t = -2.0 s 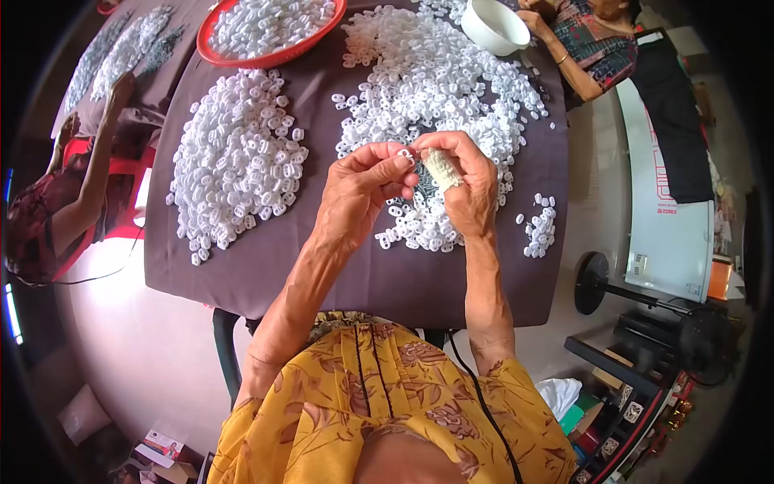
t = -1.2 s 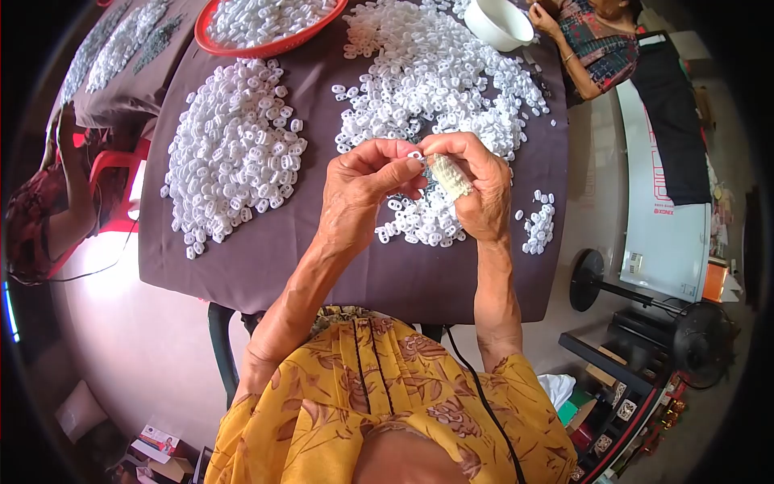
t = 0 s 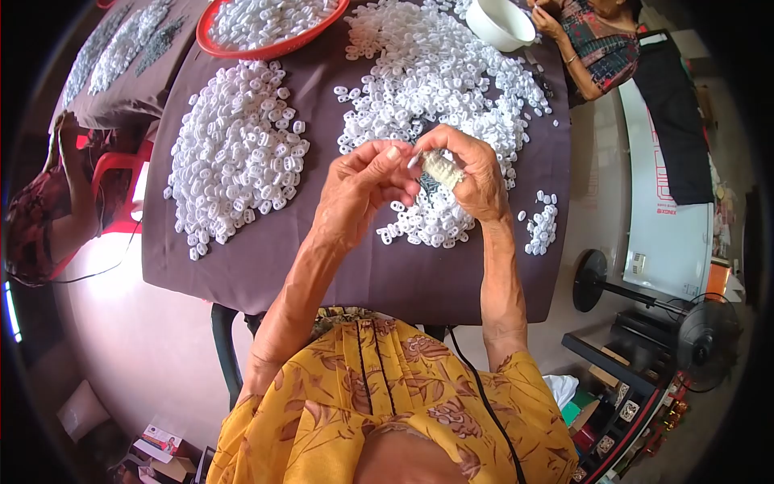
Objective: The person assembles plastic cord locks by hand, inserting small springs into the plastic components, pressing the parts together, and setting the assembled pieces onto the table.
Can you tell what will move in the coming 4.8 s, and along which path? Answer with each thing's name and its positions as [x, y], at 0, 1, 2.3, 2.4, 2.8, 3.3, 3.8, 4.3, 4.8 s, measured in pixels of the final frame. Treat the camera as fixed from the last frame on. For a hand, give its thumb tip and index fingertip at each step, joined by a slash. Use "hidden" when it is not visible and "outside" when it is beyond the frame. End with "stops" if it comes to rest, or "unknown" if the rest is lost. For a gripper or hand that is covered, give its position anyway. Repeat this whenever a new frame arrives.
white plastic cord lock plunger: [393, 152] [363, 135] [398, 153] [401, 153] [397, 152] [405, 157] [403, 157] [408, 160] hidden
white oval cord lock housing: hidden hidden [412, 159] [415, 157] [414, 150] [422, 148] [414, 149] [415, 154] [414, 157]
left hand: [405, 156]/[412, 154] [354, 132]/[361, 135] [391, 152]/[399, 154] [393, 153]/[402, 157] [391, 151]/[400, 153] [406, 158]/[411, 160] [406, 161]/[410, 161] [409, 163]/[412, 158] [413, 166]/[412, 160]
right hand: [437, 164]/[420, 155] [403, 154]/[403, 147] [427, 168]/[413, 147] [428, 162]/[420, 148] [431, 155]/[421, 141] [434, 155]/[424, 136] [427, 155]/[418, 142] [426, 161]/[419, 147] [429, 166]/[419, 150]

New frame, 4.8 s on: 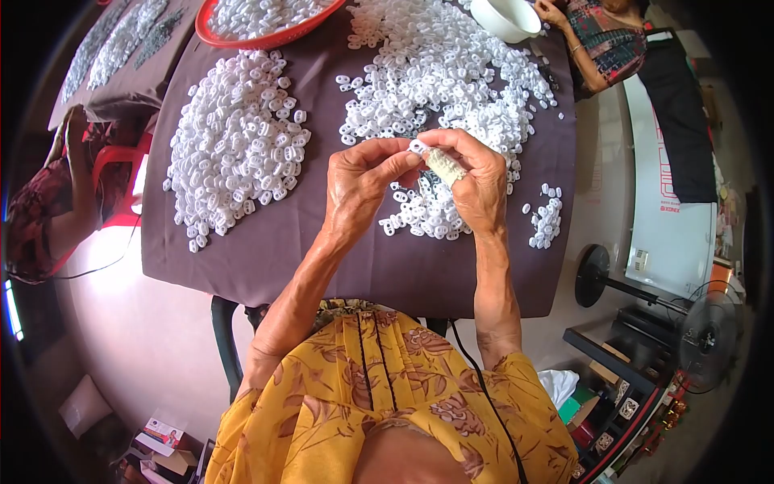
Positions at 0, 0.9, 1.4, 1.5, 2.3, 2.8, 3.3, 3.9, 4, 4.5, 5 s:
white oval cord lock housing: [417, 146] [415, 153] [420, 160] [420, 162] [419, 165] [372, 160] [323, 156] hidden hidden hidden hidden
left hand: [416, 155]/[416, 149] [397, 137]/[408, 153] [408, 149]/[411, 158] [409, 154]/[413, 161] [407, 152]/[412, 161] [399, 177]/[405, 186] [312, 154]/[318, 153] [258, 171]/[252, 164] [290, 250]/[286, 229] unknown
right hand: [434, 156]/[423, 139] [415, 170]/[417, 141] [420, 174]/[419, 145] [422, 176]/[419, 145] [429, 172]/[421, 151] [423, 192]/[418, 186] [426, 191]/[423, 173] [405, 221]/[404, 210] [400, 223]/[399, 213] [388, 246]/[387, 238] [398, 244]/[387, 234]

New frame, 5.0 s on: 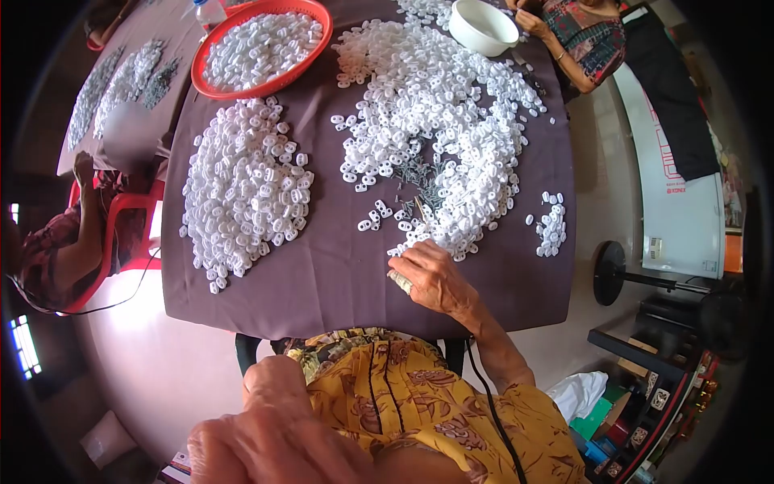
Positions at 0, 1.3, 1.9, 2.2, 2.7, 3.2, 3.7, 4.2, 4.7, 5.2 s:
small metal spring: hidden hidden hidden hidden hidden hidden [385, 184] [401, 183] [406, 194] [414, 200]
left hand: outside [376, 269]/[372, 244] [303, 187]/[303, 173] [287, 203]/[291, 189] [328, 228]/[329, 217] [366, 216]/[364, 207] [390, 194]/[391, 200] [390, 192]/[394, 200] [402, 201]/[400, 202] [404, 226]/[400, 221]
right hand: [406, 271]/[395, 263] [408, 279]/[399, 273] [415, 273]/[404, 266] [420, 268]/[411, 262] [415, 199]/[402, 195] [410, 193]/[409, 195] [401, 196]/[387, 179] [409, 194]/[407, 182] [416, 200]/[409, 196] [421, 204]/[419, 197]

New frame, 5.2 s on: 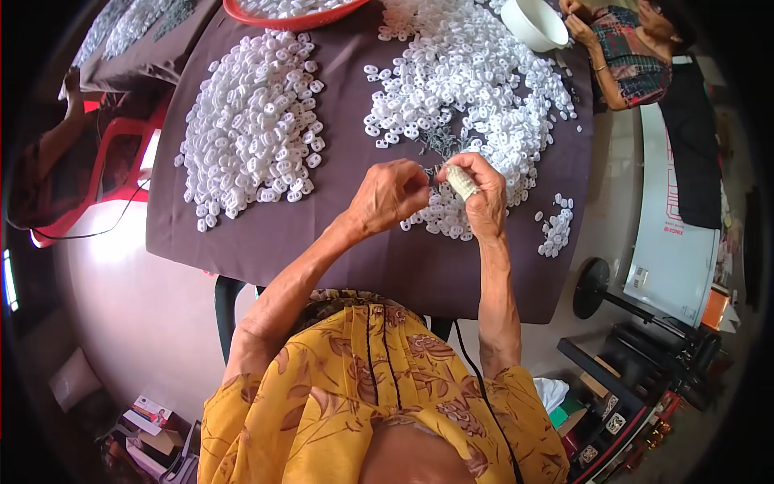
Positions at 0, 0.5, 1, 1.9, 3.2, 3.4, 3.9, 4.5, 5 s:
white plastic cord lock plunger: hidden hidden hidden [409, 147] [436, 152] [436, 153] [433, 150] [402, 118] [415, 97]
small metal spring: [441, 168] hidden hidden [441, 173] [447, 154] [447, 155] [439, 153] hidden hidden
left hand: [424, 193]/[420, 186] [417, 181]/[417, 195] [399, 190]/[396, 187] [410, 154]/[406, 157] [432, 154]/[434, 155] [431, 156]/[434, 156] [429, 152]/[433, 155] [402, 122]/[404, 121] [411, 103]/[417, 98]
right hand: [448, 174]/[447, 167] [428, 191]/[429, 185] [463, 183]/[455, 172] [453, 182]/[450, 174] [471, 169]/[459, 154] [465, 167]/[455, 154] [456, 161]/[447, 151] [436, 189]/[440, 174] [438, 211]/[424, 198]

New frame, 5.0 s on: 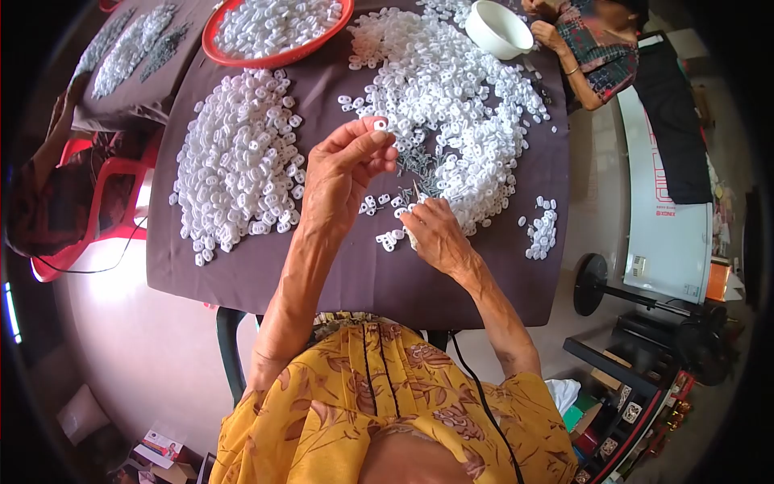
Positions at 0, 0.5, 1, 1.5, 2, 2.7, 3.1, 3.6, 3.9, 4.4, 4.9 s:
white plastic cord lock plunger: [380, 125] [398, 146] [398, 149] [398, 148] [402, 151] stops
white oval cord lock housing: [400, 213] [435, 157] [425, 148] [428, 154] [437, 155] [426, 164] [429, 153] [430, 143] stops
left hand: [376, 130]/[382, 125] [395, 149]/[398, 149] [398, 151]/[402, 151] [398, 151]/[401, 152] [402, 153]/[405, 153] [400, 152]/[405, 152] [402, 154]/[405, 154] [405, 158]/[408, 156] stops
right hand: [419, 228]/[405, 217] [447, 164]/[442, 144] [438, 162]/[426, 136] [436, 166]/[426, 144] [449, 163]/[438, 143] [436, 174]/[428, 156] [434, 161]/[430, 143] [438, 150]/[433, 132] stops

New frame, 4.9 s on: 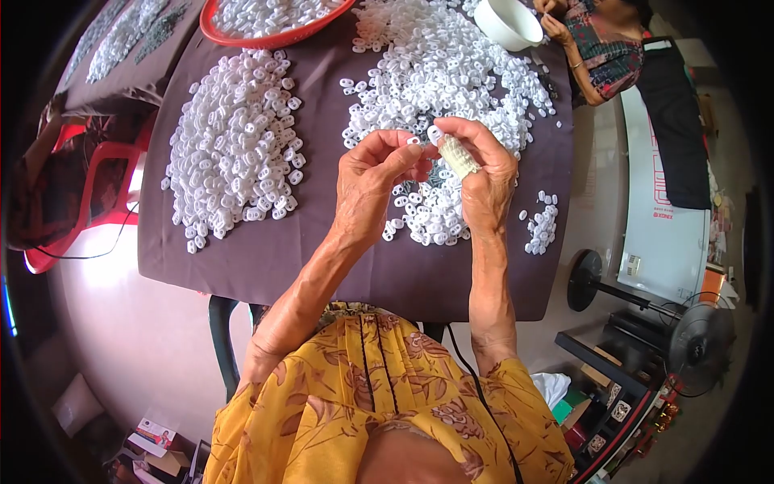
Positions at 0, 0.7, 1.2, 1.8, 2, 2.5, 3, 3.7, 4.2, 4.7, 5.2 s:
white oval cord lock housing: [434, 134] [431, 137] [429, 136] [428, 137] [427, 138] [422, 138] [415, 135] [416, 147] [415, 151] [411, 154] hidden
left hand: [414, 147]/[416, 144] [417, 146]/[421, 147] [419, 146]/[422, 147] [418, 148]/[422, 149] [417, 149]/[422, 150] [413, 146]/[417, 144] [403, 137]/[410, 142] [400, 134]/[408, 149] [401, 139]/[406, 150] [400, 140]/[405, 154] [402, 147]/[406, 157]
right hand: [446, 144]/[439, 124] [446, 148]/[434, 127] [444, 147]/[433, 128] [444, 149]/[432, 128] [446, 151]/[431, 128] [444, 147]/[430, 129] [423, 156]/[420, 122] [422, 163]/[417, 132] [417, 165]/[417, 135] [419, 167]/[414, 144] [422, 163]/[419, 155]

